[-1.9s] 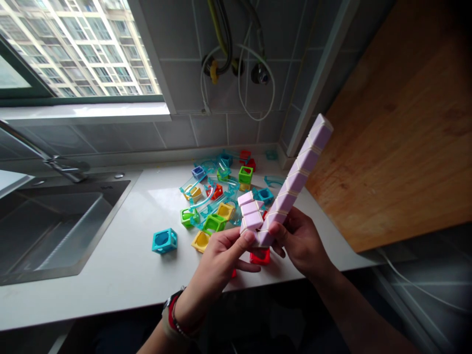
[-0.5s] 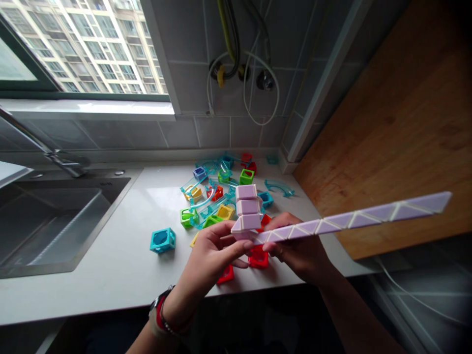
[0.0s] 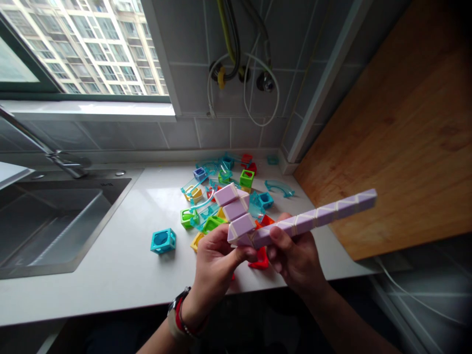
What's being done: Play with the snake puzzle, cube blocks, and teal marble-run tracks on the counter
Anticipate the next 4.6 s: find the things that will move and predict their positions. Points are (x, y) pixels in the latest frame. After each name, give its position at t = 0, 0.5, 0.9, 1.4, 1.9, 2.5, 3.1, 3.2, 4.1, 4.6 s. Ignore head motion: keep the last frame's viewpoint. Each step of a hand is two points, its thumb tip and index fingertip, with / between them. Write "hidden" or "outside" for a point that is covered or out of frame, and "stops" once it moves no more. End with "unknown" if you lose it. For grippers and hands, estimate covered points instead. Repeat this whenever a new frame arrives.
lilac snake puzzle: (280, 228) (289, 225) (284, 223) (281, 221) (288, 233) (283, 236) (288, 222) (284, 222) (283, 223) (286, 230)
left hand: (256, 249)/(246, 239) (260, 250)/(263, 243) (265, 252)/(266, 242) (259, 240)/(266, 243) (255, 239)/(256, 234) (253, 239)/(253, 238) (252, 236)/(250, 222) (250, 235)/(253, 227) (247, 230)/(264, 237) (257, 237)/(259, 227)
right hand: (271, 229)/(276, 244) (276, 221)/(287, 238) (272, 220)/(280, 243) (271, 236)/(266, 221) (261, 234)/(271, 228) (256, 240)/(259, 229) (271, 223)/(266, 230) (270, 224)/(266, 227) (272, 236)/(269, 229) (265, 232)/(274, 230)

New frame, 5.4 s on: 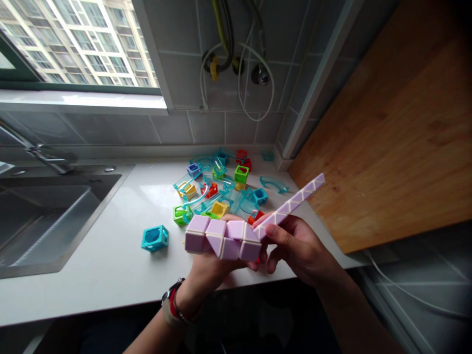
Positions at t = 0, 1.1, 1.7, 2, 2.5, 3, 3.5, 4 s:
lilac snake puzzle: (249, 242) (262, 223) (267, 222) (267, 221) (258, 219) (258, 221) (258, 218) (252, 221)
left hand: (259, 257)/(245, 233) (249, 236)/(252, 228) (248, 233)/(251, 244) (250, 233)/(256, 229) (250, 229)/(254, 228) (247, 228)/(255, 226) (249, 232)/(244, 241) (241, 226)/(236, 221)
right hand: (267, 230)/(254, 230) (260, 234)/(255, 220) (255, 231)/(260, 234) (255, 227)/(260, 238) (266, 221)/(265, 225) (266, 226)/(264, 215) (256, 225)/(270, 227) (264, 233)/(265, 217)

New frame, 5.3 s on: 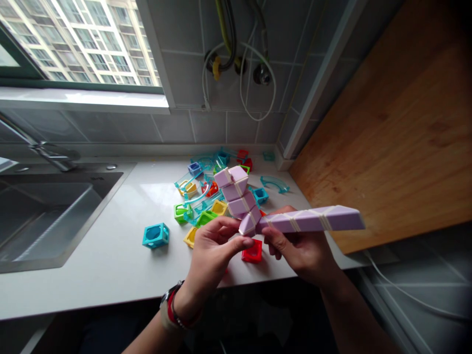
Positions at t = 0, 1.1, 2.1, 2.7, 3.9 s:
lilac snake puzzle: (254, 218) (248, 217) (242, 216) (239, 221) (243, 219)
left hand: (251, 238)/(239, 232) (246, 240)/(227, 239) (249, 229)/(240, 209) (240, 235)/(237, 205) (250, 231)/(249, 216)
right hand: (265, 233)/(267, 234) (253, 244)/(259, 216) (266, 218)/(265, 225) (268, 219)/(268, 229) (265, 237)/(266, 224)

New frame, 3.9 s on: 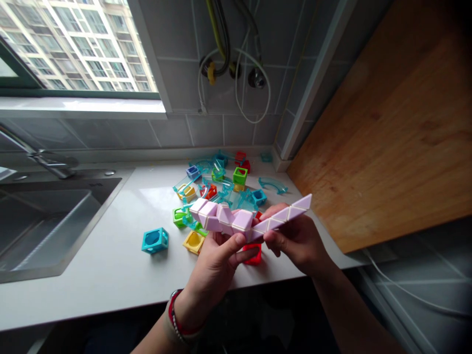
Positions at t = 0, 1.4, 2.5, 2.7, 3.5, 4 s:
lilac snake puzzle: (240, 222) (239, 216) (243, 213) (239, 209) (237, 211) (232, 211)
left hand: (247, 234)/(247, 219) (249, 233)/(240, 214) (253, 242)/(251, 218) (252, 239)/(245, 209) (254, 242)/(244, 214) (250, 239)/(239, 213)
right hand: (262, 240)/(263, 226) (265, 231)/(266, 231) (271, 231)/(265, 226) (269, 229)/(267, 216) (270, 215)/(276, 217) (264, 229)/(274, 223)

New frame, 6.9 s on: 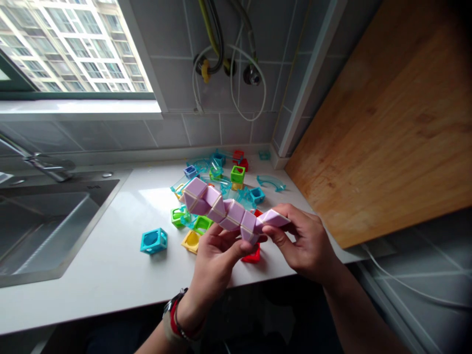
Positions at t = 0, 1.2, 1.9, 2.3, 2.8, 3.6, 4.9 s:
lilac snake puzzle: (230, 213) (235, 270) (234, 226) (238, 207) (227, 197) (221, 201) (208, 217)
left hand: (251, 241)/(248, 219) (251, 278)/(242, 251) (221, 227)/(238, 258) (216, 221)/(236, 235) (235, 227)/(240, 219) (241, 226)/(243, 221) (226, 223)/(229, 213)
right hand: (263, 232)/(265, 229) (262, 240)/(262, 238) (262, 243)/(251, 233) (258, 242)/(242, 240) (253, 229)/(243, 218) (251, 225)/(248, 211) (254, 232)/(241, 214)

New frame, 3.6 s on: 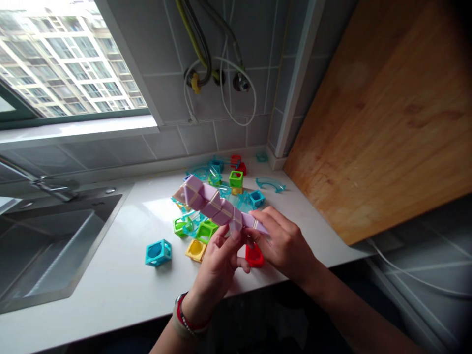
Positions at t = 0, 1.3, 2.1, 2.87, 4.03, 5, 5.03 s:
lilac snake puzzle: (220, 208) (207, 225) (199, 233) (196, 253) hidden (244, 232) (244, 235)
left hand: (241, 232)/(243, 226) (225, 230)/(228, 220) (220, 236)/(223, 220) (241, 251)/(233, 222) unknown
right hand: (251, 230)/(247, 216) (254, 236)/(239, 221) (241, 240)/(236, 225) (250, 247)/(252, 245) (265, 231)/(269, 248) (242, 258)/(241, 233) (241, 261)/(240, 236)

